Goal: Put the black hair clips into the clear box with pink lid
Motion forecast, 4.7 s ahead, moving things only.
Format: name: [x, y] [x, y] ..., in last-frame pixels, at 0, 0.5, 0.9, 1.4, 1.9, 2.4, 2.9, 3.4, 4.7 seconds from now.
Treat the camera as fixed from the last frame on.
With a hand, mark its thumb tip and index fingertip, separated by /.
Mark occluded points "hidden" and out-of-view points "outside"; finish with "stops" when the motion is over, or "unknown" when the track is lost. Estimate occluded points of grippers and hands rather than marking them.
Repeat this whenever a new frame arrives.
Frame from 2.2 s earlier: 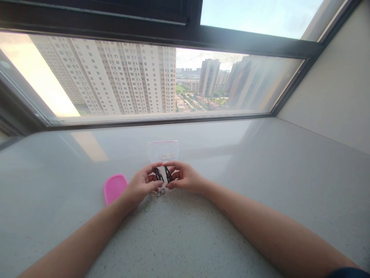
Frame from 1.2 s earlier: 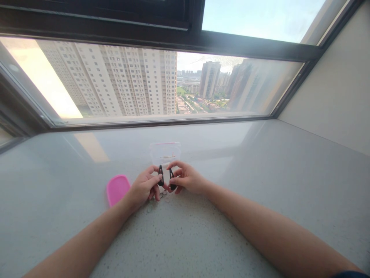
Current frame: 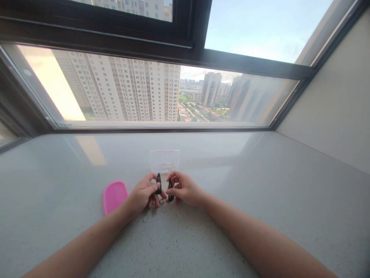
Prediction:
black snap hair clip: [171, 190] [170, 187] [169, 189] [169, 188] [169, 189] [170, 186] [166, 188] [169, 182] [170, 184]
right hand: [166, 193]/[168, 182] [166, 190]/[170, 187] [165, 192]/[168, 187] [166, 193]/[168, 186] [167, 192]/[169, 185] [166, 189]/[169, 183] [168, 193]/[165, 192] [170, 188]/[169, 186] [169, 188]/[167, 186]

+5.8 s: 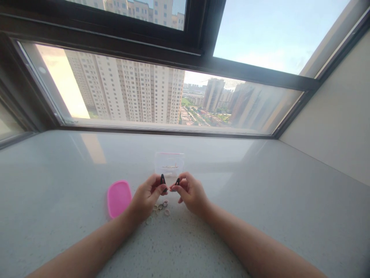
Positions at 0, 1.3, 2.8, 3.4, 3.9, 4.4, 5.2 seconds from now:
right hand: [174, 187]/[177, 182] [175, 188]/[171, 189] stops

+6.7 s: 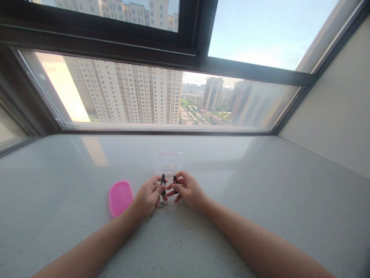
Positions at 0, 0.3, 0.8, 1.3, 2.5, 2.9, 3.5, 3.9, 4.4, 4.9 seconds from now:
black snap hair clip: [175, 184] [177, 183] [176, 185] [176, 186] [182, 176] [182, 177] [180, 175] [175, 178] [171, 181] [170, 186]
left hand: [168, 185]/[168, 183] [168, 186]/[167, 186] [167, 186]/[167, 186] [167, 186]/[168, 185] [163, 182]/[167, 181] [163, 183]/[167, 180] [162, 182]/[164, 174] [163, 186]/[163, 167] [168, 191]/[168, 171] [167, 193]/[168, 172]
right hand: [171, 185]/[175, 182] [172, 182]/[174, 184] [171, 184]/[172, 187] [171, 185]/[171, 189] [179, 174]/[178, 174] [180, 175]/[177, 171] [178, 181]/[180, 162] [174, 188]/[174, 166] [172, 192]/[171, 169] [170, 197]/[168, 172]

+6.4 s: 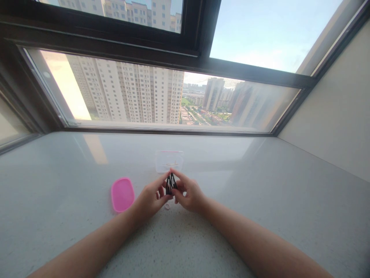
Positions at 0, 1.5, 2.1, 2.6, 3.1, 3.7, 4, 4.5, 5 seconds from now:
black snap hair clip: [168, 185] [166, 185] [166, 185] [165, 186] [166, 185] [165, 183] [165, 182] [164, 181] [163, 179]
black snap hair clip: [173, 182] [172, 184] [171, 185] [171, 186] [172, 184] [172, 182] [172, 183] [174, 180] [177, 174]
right hand: [174, 193]/[171, 170] [169, 198]/[170, 169] [169, 204]/[169, 171] [173, 199]/[169, 172] [174, 193]/[169, 171] [173, 191]/[169, 172] [171, 189]/[169, 185] [172, 187]/[174, 187] [176, 181]/[176, 181]

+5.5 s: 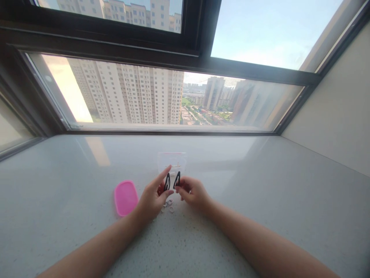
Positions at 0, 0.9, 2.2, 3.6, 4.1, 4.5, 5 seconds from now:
black snap hair clip: [167, 182] [161, 176] [161, 177] [166, 180] [167, 181] [170, 183] [170, 183]
left hand: [172, 190]/[169, 167] [170, 181]/[171, 184] [166, 181]/[172, 179] [170, 188]/[166, 169] [170, 188]/[170, 171] [171, 192]/[172, 174] [172, 192]/[172, 174]
right hand: [176, 190]/[177, 191] [177, 187]/[176, 187] [177, 189]/[177, 190] [173, 190]/[171, 193] [174, 190]/[170, 190] [175, 189]/[172, 182] [175, 191]/[172, 184]

